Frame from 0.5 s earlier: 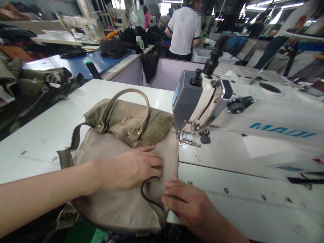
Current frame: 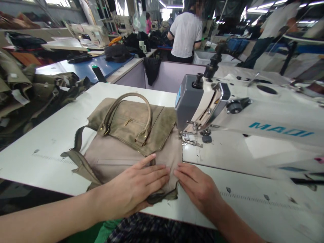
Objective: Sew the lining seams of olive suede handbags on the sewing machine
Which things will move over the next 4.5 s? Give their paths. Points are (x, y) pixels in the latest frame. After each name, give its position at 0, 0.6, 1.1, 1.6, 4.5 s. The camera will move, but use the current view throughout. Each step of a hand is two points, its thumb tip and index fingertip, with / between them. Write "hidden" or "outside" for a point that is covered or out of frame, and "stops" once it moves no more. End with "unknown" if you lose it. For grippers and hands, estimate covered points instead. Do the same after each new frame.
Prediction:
olive suede handbag: (129, 147) (135, 136) (136, 126) (140, 114) (89, 133)
left hand: (153, 200)/(173, 179) (155, 180)/(173, 178) (160, 156)/(172, 158) (159, 138)/(174, 139) unknown
right hand: (182, 178)/(172, 173) (183, 179)/(173, 173) (184, 164)/(173, 155) (183, 164)/(176, 149) unknown

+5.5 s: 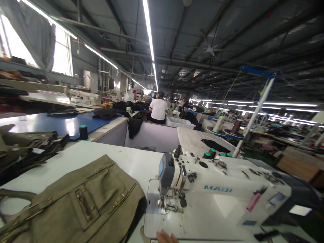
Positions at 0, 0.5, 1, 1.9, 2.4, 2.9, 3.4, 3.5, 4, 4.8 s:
olive suede handbag: (86, 206) (86, 206) (86, 206) (73, 235) outside outside outside outside outside outside

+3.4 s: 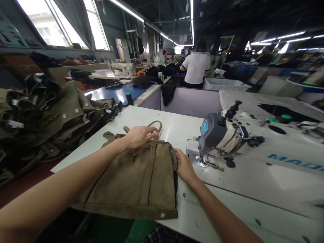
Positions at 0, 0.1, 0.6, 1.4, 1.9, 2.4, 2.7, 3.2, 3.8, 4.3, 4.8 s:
olive suede handbag: (133, 179) (135, 179) (128, 175) (130, 178) (126, 186) (128, 188) (130, 188) (131, 183) (126, 184) (132, 188) (131, 191)
left hand: (156, 132)/(156, 130) (155, 130)/(158, 126) (160, 170)/(161, 152) (167, 145)/(171, 137) (169, 165)/(181, 160) (178, 148)/(178, 153) (173, 151)/(188, 144) (164, 157)/(169, 160) (168, 160)/(173, 160) (175, 164)/(172, 161) (175, 166)/(173, 163)
right hand: (170, 160)/(169, 151) (171, 160)/(169, 150) (170, 162)/(170, 152) (171, 165)/(170, 156) (173, 214)/(166, 210) (175, 206)/(164, 205) (176, 209)/(165, 202) (175, 207)/(164, 202) (175, 208)/(165, 204) (178, 208)/(166, 203) (178, 207)/(165, 200)

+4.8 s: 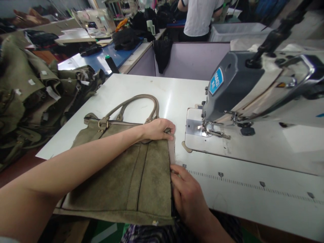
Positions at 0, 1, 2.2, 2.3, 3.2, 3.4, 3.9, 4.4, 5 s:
olive suede handbag: (122, 170) (121, 174) (152, 143) (152, 136) (154, 156) (154, 156) (158, 166) (158, 161) (157, 157)
left hand: (173, 139)/(170, 136) (176, 141)/(171, 132) (187, 118)/(185, 114) (193, 118)/(192, 113) (198, 125)/(196, 121) (198, 126)/(197, 122) (199, 133)/(197, 130) (198, 123)/(197, 120) (199, 123)/(201, 118)
right hand: (176, 181)/(162, 176) (181, 206)/(164, 179) (192, 164)/(181, 153) (193, 164)/(184, 151) (208, 175)/(195, 160) (210, 177)/(197, 164) (221, 189)/(206, 181) (212, 178)/(198, 161) (204, 178)/(191, 159)

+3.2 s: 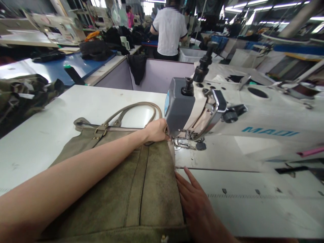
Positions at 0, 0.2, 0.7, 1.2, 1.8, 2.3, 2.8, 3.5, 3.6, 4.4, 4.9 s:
olive suede handbag: (116, 186) (115, 186) (119, 199) (120, 192) (121, 185) (121, 186) (123, 179) (120, 174) (111, 175) (91, 221) (98, 212)
left hand: (168, 138)/(166, 134) (168, 140)/(167, 136) (168, 148)/(167, 145) (168, 137)/(168, 133) (169, 137)/(172, 131) unknown
right hand: (175, 196)/(162, 181) (176, 200)/(164, 185) (187, 212)/(174, 205) (180, 200)/(164, 182) (173, 201)/(158, 181) (175, 200)/(160, 181) (174, 194)/(161, 179) (168, 217)/(151, 213) (171, 216)/(153, 210) outside outside

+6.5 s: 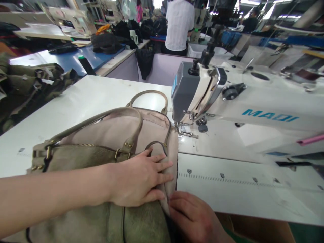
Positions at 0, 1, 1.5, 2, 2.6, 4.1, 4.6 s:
olive suede handbag: (104, 172) (125, 135) (123, 127) (117, 149) (115, 157) (119, 148) (113, 154)
left hand: (164, 194)/(176, 177) (168, 145)/(175, 140) unknown
right hand: (176, 213)/(165, 210) (175, 156)/(170, 159) (176, 144)/(172, 151) (180, 171)/(168, 166) (182, 156)/(179, 144) (178, 145)/(170, 143) (175, 167)/(168, 167)

